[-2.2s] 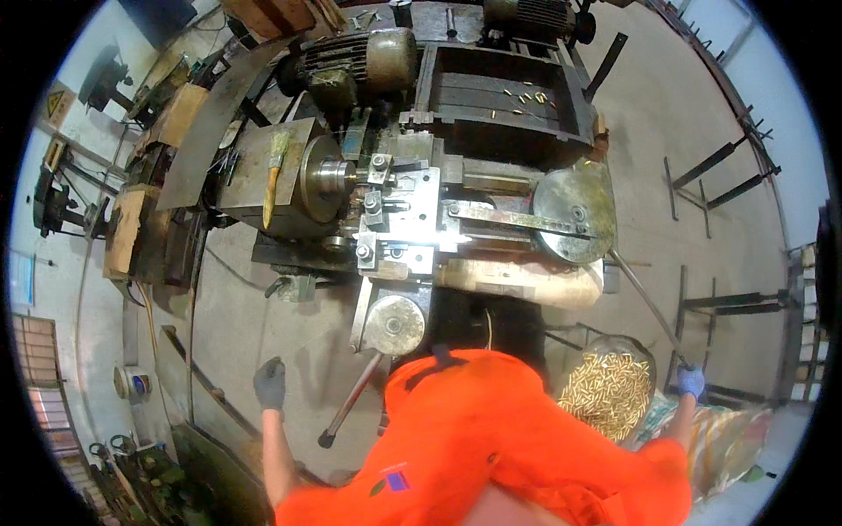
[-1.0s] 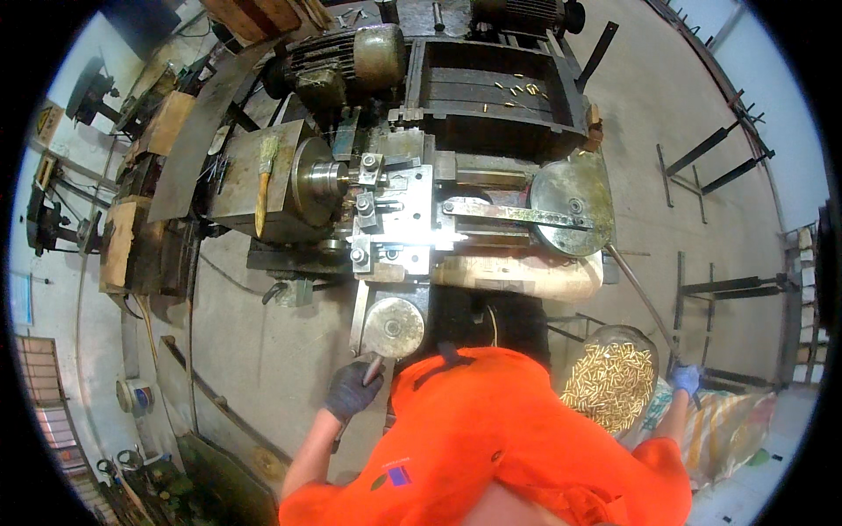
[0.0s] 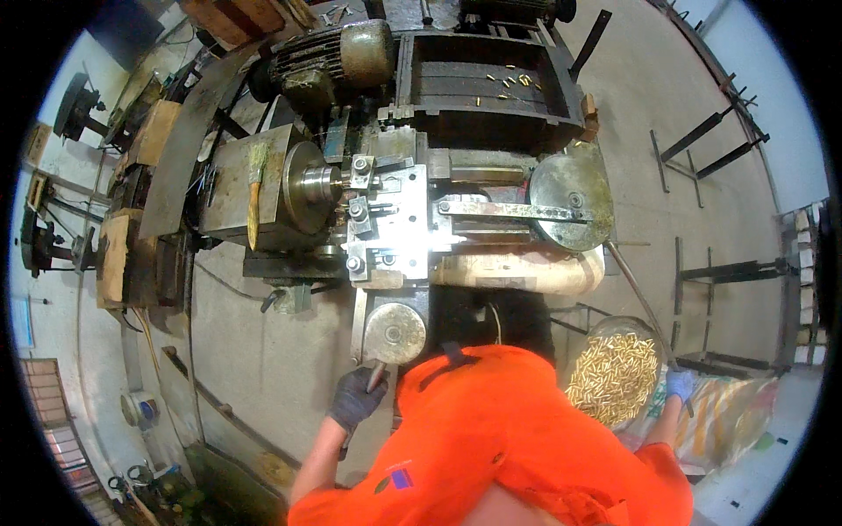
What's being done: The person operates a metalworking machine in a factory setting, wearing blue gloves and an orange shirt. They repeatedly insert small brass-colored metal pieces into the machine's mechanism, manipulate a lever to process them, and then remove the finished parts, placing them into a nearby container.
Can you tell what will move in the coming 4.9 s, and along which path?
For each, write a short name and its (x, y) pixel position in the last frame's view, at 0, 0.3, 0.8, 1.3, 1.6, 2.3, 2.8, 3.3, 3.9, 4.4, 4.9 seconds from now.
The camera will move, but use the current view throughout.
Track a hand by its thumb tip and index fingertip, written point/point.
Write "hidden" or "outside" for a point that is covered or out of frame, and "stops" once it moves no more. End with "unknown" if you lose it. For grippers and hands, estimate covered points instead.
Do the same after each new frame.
short steel feed lever with black grip: (362, 408) (361, 408) (360, 409) (361, 410) (360, 408) (330, 384) (309, 308) (308, 310) (327, 310) (321, 307) (321, 307)
long steel feed lever on crank disc: (646, 309) (645, 310) (641, 311) (632, 309) (641, 262) (650, 192) (642, 274) (626, 290) (655, 175) stops
steel tool slide with cutter holders: (391, 213) (391, 214) (388, 213) (389, 213) (390, 216) (406, 200) (392, 168) (387, 169) (403, 166) stops
left hand: (386, 384)/(384, 374) (387, 385)/(385, 372) (384, 385)/(382, 372) (390, 387)/(386, 375) (332, 415)/(335, 412) (271, 376)/(282, 377) (260, 260)/(261, 263) (256, 262)/(257, 263) (276, 259)/(276, 262) (268, 275)/(272, 272) (291, 297)/(287, 300)
right hand: (673, 363)/(680, 375) (671, 366)/(679, 377) (669, 372)/(673, 382) (648, 360)/(659, 360) (649, 274)/(658, 268) (652, 192)/(658, 183) (644, 283)/(656, 288) (627, 304)/(640, 308) (531, 151)/(530, 146) (560, 167)/(566, 154) (638, 268)/(648, 268)

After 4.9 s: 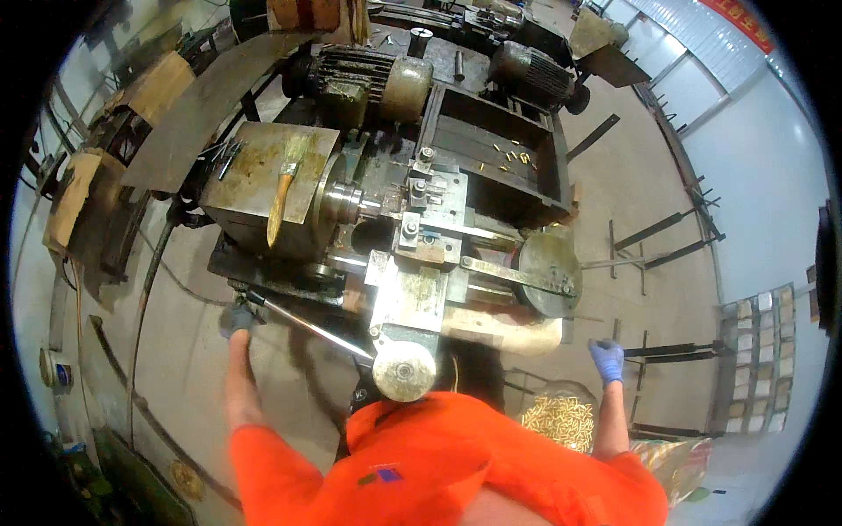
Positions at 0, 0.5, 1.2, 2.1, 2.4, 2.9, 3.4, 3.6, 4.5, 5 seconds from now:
long steel pipe clamping lever: (139, 322) (139, 322) (138, 330) (141, 328) (136, 328) (183, 341) (206, 354) stops
small brass sleeve: (363, 205) (363, 205) hidden hidden hidden (371, 207) (439, 318) (464, 337) (483, 338) (477, 339)
left hand: (249, 305)/(243, 307) (246, 314)/(241, 308) (132, 337)/(127, 333) (137, 336)/(133, 337) (132, 332)/(130, 334) (188, 358)/(187, 371) (307, 339)/(315, 341) (448, 316)/(445, 342) (478, 328)/(472, 347) (470, 338)/(468, 340)
right hand: (592, 341)/(599, 342) (526, 220)/(527, 215) (400, 155)/(414, 147) (385, 170)/(401, 156) (371, 208)/(382, 191) (361, 230)/(381, 215) (445, 346)/(439, 330) (469, 364)/(464, 349) (497, 352)/(478, 349) (480, 372)/(484, 353)

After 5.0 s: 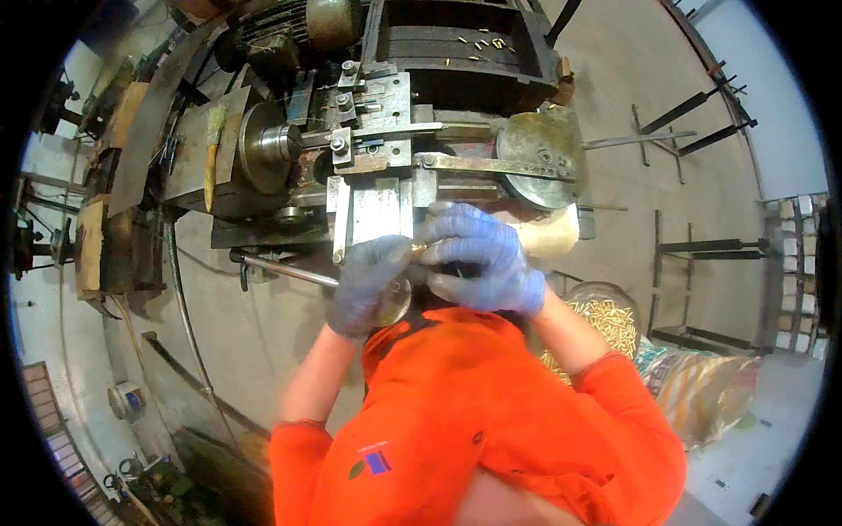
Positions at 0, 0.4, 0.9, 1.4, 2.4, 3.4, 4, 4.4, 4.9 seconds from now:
short steel feed lever with black grip: (289, 270) (289, 270) (289, 270) (289, 270) (289, 270) (300, 268) (282, 282) (259, 274) (254, 269)
small brass sleeve: (418, 247) (417, 249) (420, 247) (430, 251) (429, 244) (475, 55) hidden hidden hidden
left hand: (411, 247)/(421, 250) (416, 261)/(437, 252) (433, 274)/(446, 251) (421, 257)/(432, 258) (417, 268)/(428, 243) (265, 230)/(272, 227) (267, 246)/(263, 247) (253, 243)/(252, 240) (256, 244)/(256, 247)
right hand: (433, 286)/(430, 263) (424, 299)/(418, 268) (425, 292)/(420, 264) (424, 290)/(430, 270) (433, 280)/(432, 262) (464, 59)/(474, 57) (618, 154)/(617, 157) (573, 173)/(574, 183) (540, 174)/(540, 179)

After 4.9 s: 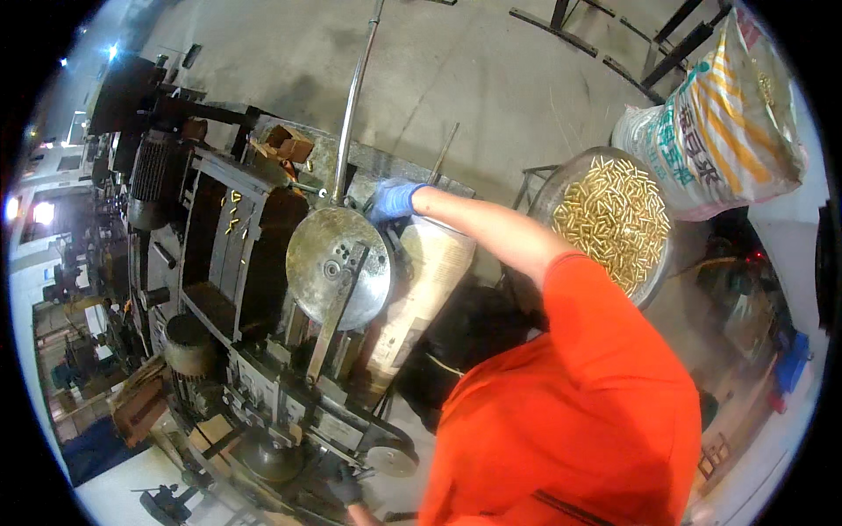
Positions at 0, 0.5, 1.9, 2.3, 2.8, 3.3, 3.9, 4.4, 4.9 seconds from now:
short steel feed lever with black grip: (355, 476) (353, 481) (366, 477) (374, 470) (392, 470) (376, 496) stops
steel tool slide with cutter holders: (259, 392) (259, 392) (259, 392) (277, 394) (292, 377) (279, 404) stops
small steel wrench: (309, 189) (309, 189) (309, 189) (324, 184) (347, 177) (246, 272) (236, 377) (237, 376) (241, 372)
left hand: (341, 463)/(344, 462) (348, 464)/(338, 463) (352, 467)/(352, 464) (344, 467)/(345, 467) (361, 487)/(368, 485) (329, 500)/(325, 493) (251, 372)/(253, 371) (255, 363)/(256, 367) (259, 362)/(258, 367)
right hand: (373, 226)/(385, 215) (378, 220)/(379, 210) (337, 207)/(340, 202) (357, 198)/(362, 193) (382, 157)/(388, 163) (328, 208)/(324, 199) (246, 366)/(252, 342) (249, 361)/(256, 339) (251, 359)/(253, 345)

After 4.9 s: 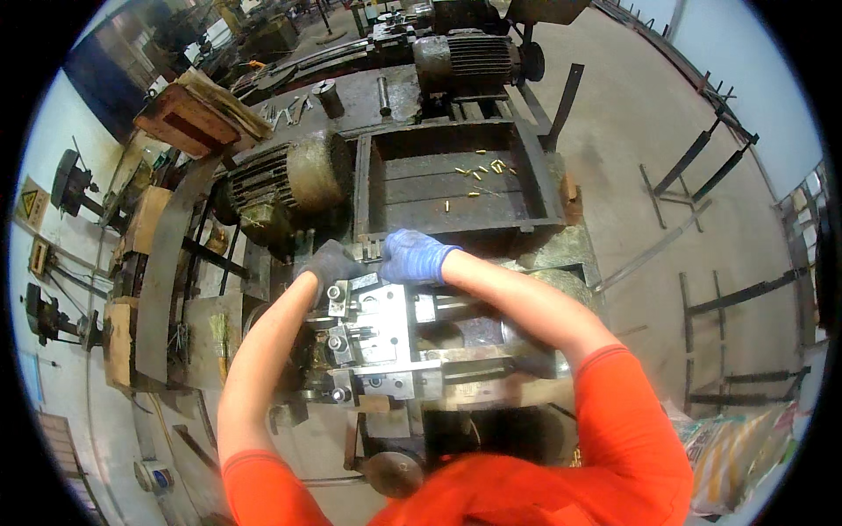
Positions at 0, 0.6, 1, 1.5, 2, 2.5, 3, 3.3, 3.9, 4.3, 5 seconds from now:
short steel feed lever with black grip: (322, 481) (322, 481) (322, 481) (322, 481) (326, 476) (323, 442) stops
long steel feed lever on crank disc: (655, 247) (655, 247) (655, 247) (655, 247) (642, 263) (651, 245) (658, 261) stops
steel tool slide with cutter holders: (372, 337) (372, 337) (372, 337) (372, 337) (377, 338) (378, 310) (372, 319) stops
wooden-handled paintbrush: (220, 345) (220, 345) (220, 345) (220, 345) (220, 345) (220, 345) (220, 345) (220, 345) (280, 349) (317, 324) (309, 289)
small steel wrench: (371, 270) (371, 270) (387, 255) (565, 231) hidden hidden hidden hidden hidden hidden hidden
left hand: (365, 273)/(349, 270) (362, 271)/(346, 271) (356, 267)/(341, 269) (300, 433)/(304, 419) (292, 465)/(289, 460) (290, 411)/(284, 404) (252, 424)/(247, 414) (226, 392)/(211, 378) (268, 382)/(261, 366) (310, 355)/(314, 335) (296, 311)/(301, 300)
right hand: (383, 270)/(393, 263) (375, 266)/(389, 262) (405, 259)/(420, 259) (554, 242)/(568, 243) (616, 251)/(623, 248) (614, 233)/(615, 234) (660, 316)/(661, 319) (665, 363)/(662, 370) (659, 361)/(655, 365) (651, 366)/(648, 369) (643, 370)/(640, 376)

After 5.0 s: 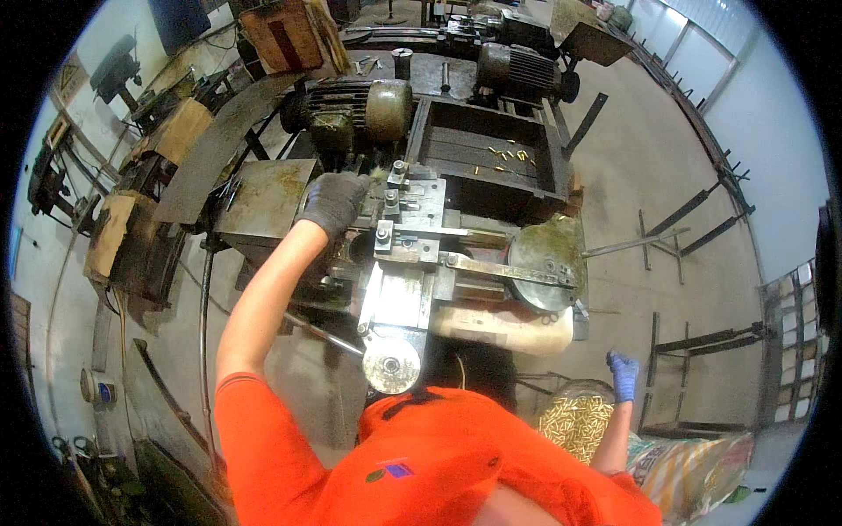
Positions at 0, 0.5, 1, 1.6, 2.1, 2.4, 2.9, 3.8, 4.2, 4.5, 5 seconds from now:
wooden-handled paintbrush: (362, 184) (353, 139) (268, 197) hidden hidden hidden (265, 207) stops
small brass sleeve: hidden hidden hidden hidden hidden hidden hidden (464, 314) (456, 328) (445, 330) hidden
left hand: (351, 192)/(357, 186) (337, 154)/(337, 151) (259, 214)/(258, 198) (272, 285)/(270, 272) (309, 298)/(301, 290) (309, 298)/(300, 290) (317, 303)/(313, 297) (455, 310)/(467, 329) (463, 329)/(446, 346) (447, 326)/(438, 334) (201, 345)/(196, 346)
right hand: (613, 351)/(608, 358) (615, 357)/(612, 362) (610, 364)/(607, 370) (614, 391)/(612, 394) (580, 406)/(589, 403) (582, 406)/(592, 399) (584, 398)/(591, 400) (482, 344)/(482, 323) (460, 363)/(470, 349) (451, 353)/(456, 341) (359, 257)/(372, 238)

